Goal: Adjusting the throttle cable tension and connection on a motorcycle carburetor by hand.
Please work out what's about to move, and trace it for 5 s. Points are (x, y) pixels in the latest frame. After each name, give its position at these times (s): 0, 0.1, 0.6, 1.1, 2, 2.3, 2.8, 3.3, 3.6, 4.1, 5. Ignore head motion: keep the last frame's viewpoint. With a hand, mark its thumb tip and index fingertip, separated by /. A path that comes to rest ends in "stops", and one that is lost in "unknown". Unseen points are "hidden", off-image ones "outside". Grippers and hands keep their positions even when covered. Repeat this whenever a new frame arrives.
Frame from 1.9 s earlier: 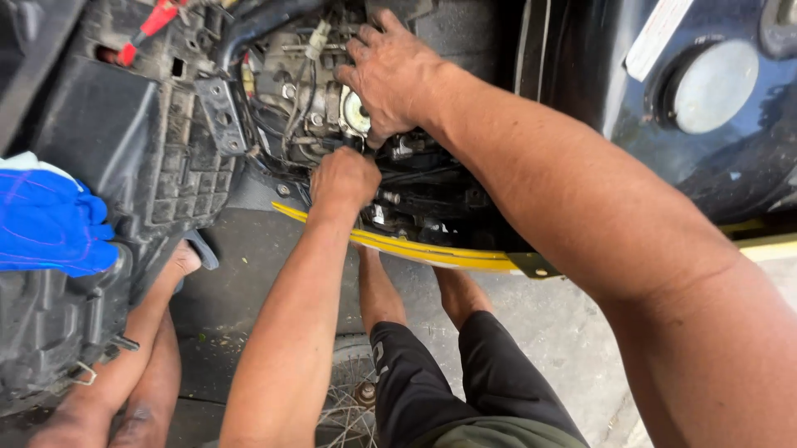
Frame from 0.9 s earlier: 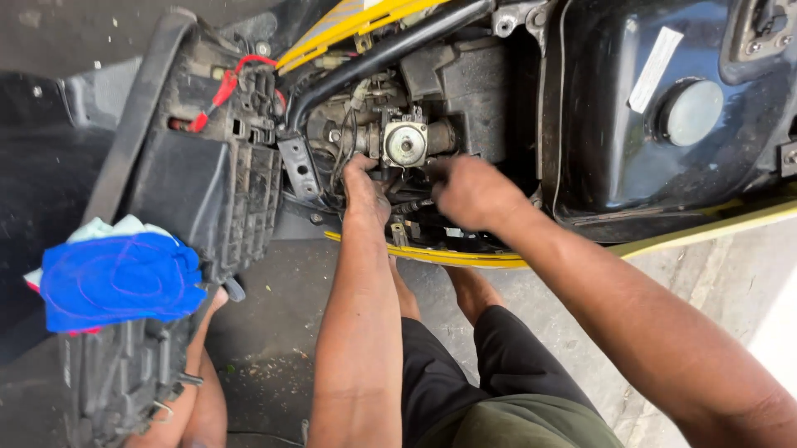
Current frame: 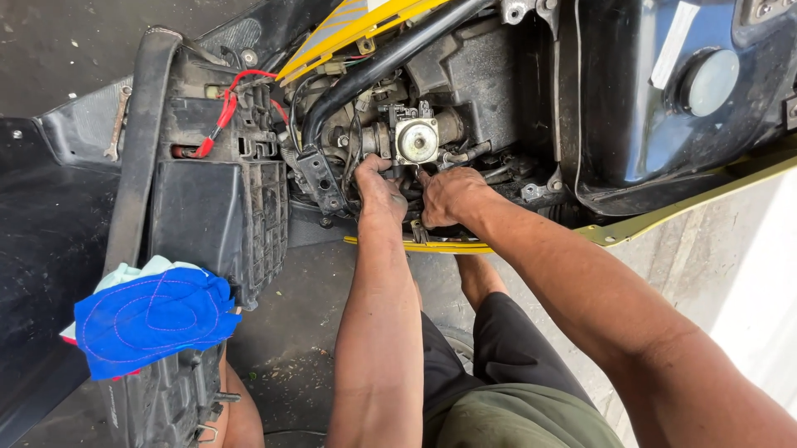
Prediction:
black throttle cable with metal end: hidden hidden hidden hidden (410, 172) (412, 174) (418, 185) (414, 187) (414, 190) (425, 192) (430, 192)
left hand: (389, 163)/(388, 159) (389, 164)/(386, 159) (388, 164)/(383, 157) (389, 164)/(378, 157) (413, 190)/(412, 192) (407, 185)/(405, 192) (405, 181)/(390, 184) (390, 180)/(387, 186) (390, 184)/(389, 190) (392, 180)/(387, 188) (408, 179)/(382, 179)
right hand: (421, 209)/(439, 195) (423, 213)/(439, 196) (426, 208)/(431, 182) (434, 216)/(425, 167) (428, 195)/(437, 197) (429, 186)/(428, 198) (449, 176)/(453, 190) (427, 169)/(438, 186) (422, 173)/(430, 182) (444, 128)/(444, 125) (469, 133)/(462, 93)

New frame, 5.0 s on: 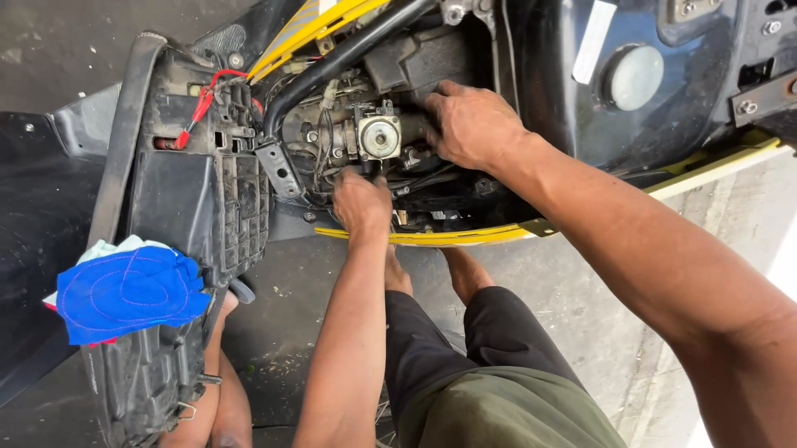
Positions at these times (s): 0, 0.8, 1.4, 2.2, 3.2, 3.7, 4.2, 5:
black throttle cable with metal end: (401, 190) (407, 185) (412, 184) (406, 189) (386, 188) (383, 196) (393, 198) (402, 196)
left hand: (381, 178)/(357, 177) (385, 175)/(372, 185) (355, 186)/(341, 182) (377, 149)/(374, 119) (371, 137)/(368, 115) stops
right hand: (424, 132)/(421, 95) (433, 157)/(430, 151) (377, 183)/(368, 179) (391, 164)/(379, 166) (381, 165)/(360, 169) (374, 164)/(354, 177) (382, 156)/(364, 167) (394, 150)/(375, 162)

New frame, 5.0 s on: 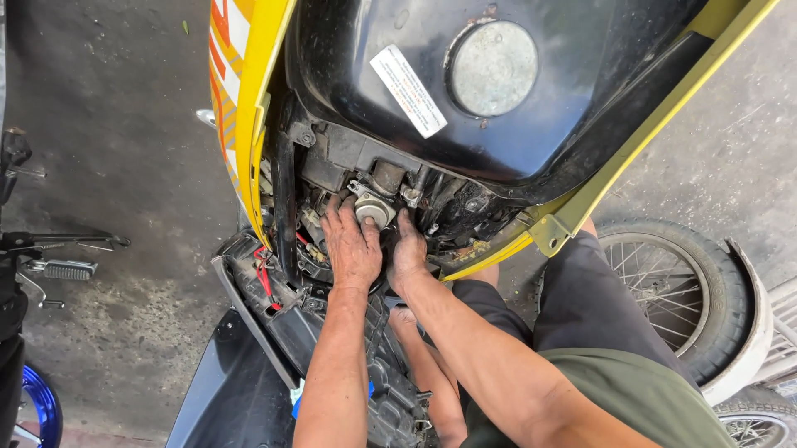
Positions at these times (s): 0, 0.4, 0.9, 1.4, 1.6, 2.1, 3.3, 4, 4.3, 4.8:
black throttle cable with metal end: (433, 225) (423, 225) (420, 230) (421, 243) (425, 243) (419, 240) hidden (408, 229) (410, 226) (416, 241)
left hand: (370, 221)/(355, 199) (371, 221)/(354, 200) (371, 221)/(354, 199) (373, 220)/(357, 198) (372, 220)/(356, 198) (370, 219)/(353, 198) (406, 227)/(407, 224) (397, 215)/(398, 213) (400, 214)/(398, 211) (406, 255)/(401, 231)
right hand: (393, 206)/(394, 210) (397, 203)/(406, 204) (404, 207)/(411, 210) (403, 225)/(405, 211) (404, 238)/(410, 221) (387, 246)/(396, 233) (389, 249)/(408, 222) (399, 231)/(409, 208) (395, 237)/(398, 220) (402, 244)/(403, 221)

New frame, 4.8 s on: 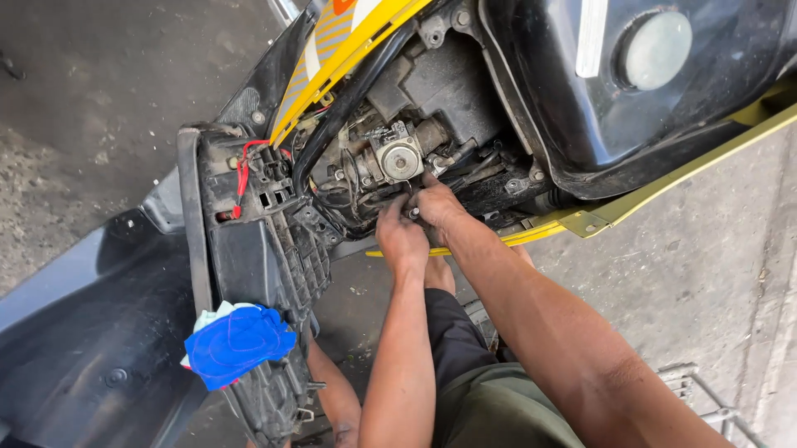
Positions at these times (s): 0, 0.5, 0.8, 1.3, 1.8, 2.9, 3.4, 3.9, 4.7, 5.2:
black throttle cable with metal end: (413, 210) (421, 208) (419, 211) (420, 213) (421, 214) (443, 191) (440, 191) (421, 187) (416, 175) (418, 172)
left hand: (400, 219)/(405, 195) (425, 213)/(409, 185) (423, 221)/(409, 194) (420, 219)/(406, 199) (420, 223)/(409, 194) (410, 196)/(392, 204) (419, 196)/(414, 187) (417, 192)/(407, 181) (416, 184)/(415, 175) (410, 187)/(416, 180)
right hand: (402, 206)/(405, 189) (405, 196)/(407, 181) (401, 198)/(403, 184) (393, 192)/(397, 181) (394, 196)/(397, 186) (461, 228)/(457, 220) (473, 230)/(468, 217) (439, 214)/(427, 199) (446, 192)/(446, 183) (440, 178)/(445, 169)

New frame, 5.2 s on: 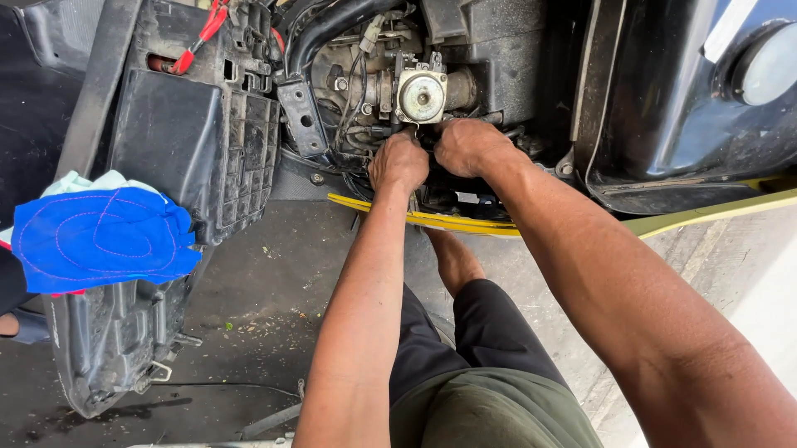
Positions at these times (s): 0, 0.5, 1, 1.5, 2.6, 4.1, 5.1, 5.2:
left hand: (411, 140)/(414, 139) (416, 143)/(417, 136) (412, 149)/(417, 148) (412, 159)/(413, 161) (412, 159)/(420, 160) (419, 132)/(414, 132) (429, 121)/(420, 124) (429, 120)/(419, 124)
right hand: (438, 149)/(442, 144) (432, 154)/(445, 159) (429, 161)/(446, 163) (448, 161)/(455, 163) (415, 174)/(435, 135) (385, 139)/(411, 136) (393, 122)/(403, 124) (403, 123)/(411, 124)

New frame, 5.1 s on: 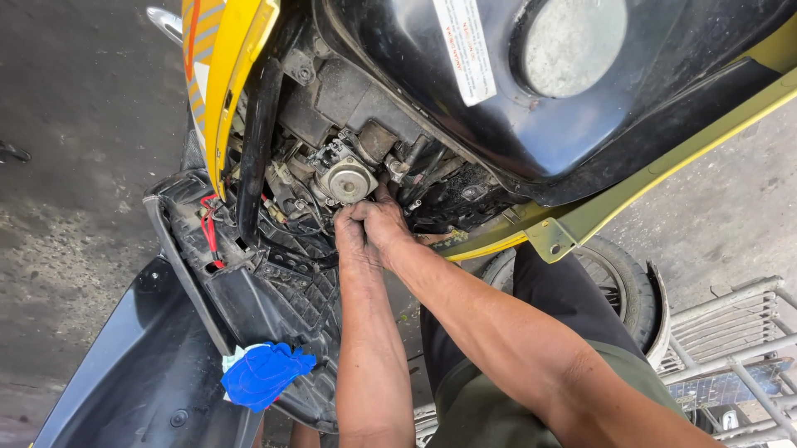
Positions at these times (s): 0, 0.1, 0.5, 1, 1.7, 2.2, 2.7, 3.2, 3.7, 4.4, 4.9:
black throttle cable with metal end: hidden hidden hidden (367, 207) hidden hidden (390, 200) (390, 224) (386, 186) (382, 172) (379, 175)
left hand: (368, 186)/(371, 180) (366, 187)/(370, 181) (365, 188)/(369, 183) (358, 210)/(362, 202) (348, 219)/(356, 206) (356, 212)/(355, 208) (382, 206)/(378, 190) (401, 223)/(403, 218) (387, 205)/(382, 179) (401, 205)/(381, 174) (402, 198)/(382, 167)
right hand: (342, 213)/(365, 179) (347, 211)/(370, 176) (349, 212)/(373, 174) (391, 185)/(377, 183) (374, 168)/(375, 164) (368, 177)/(371, 167) (385, 289)/(378, 273) (374, 210)/(377, 200) (406, 193)/(411, 184) (412, 171)/(400, 144) (393, 179)/(414, 162)

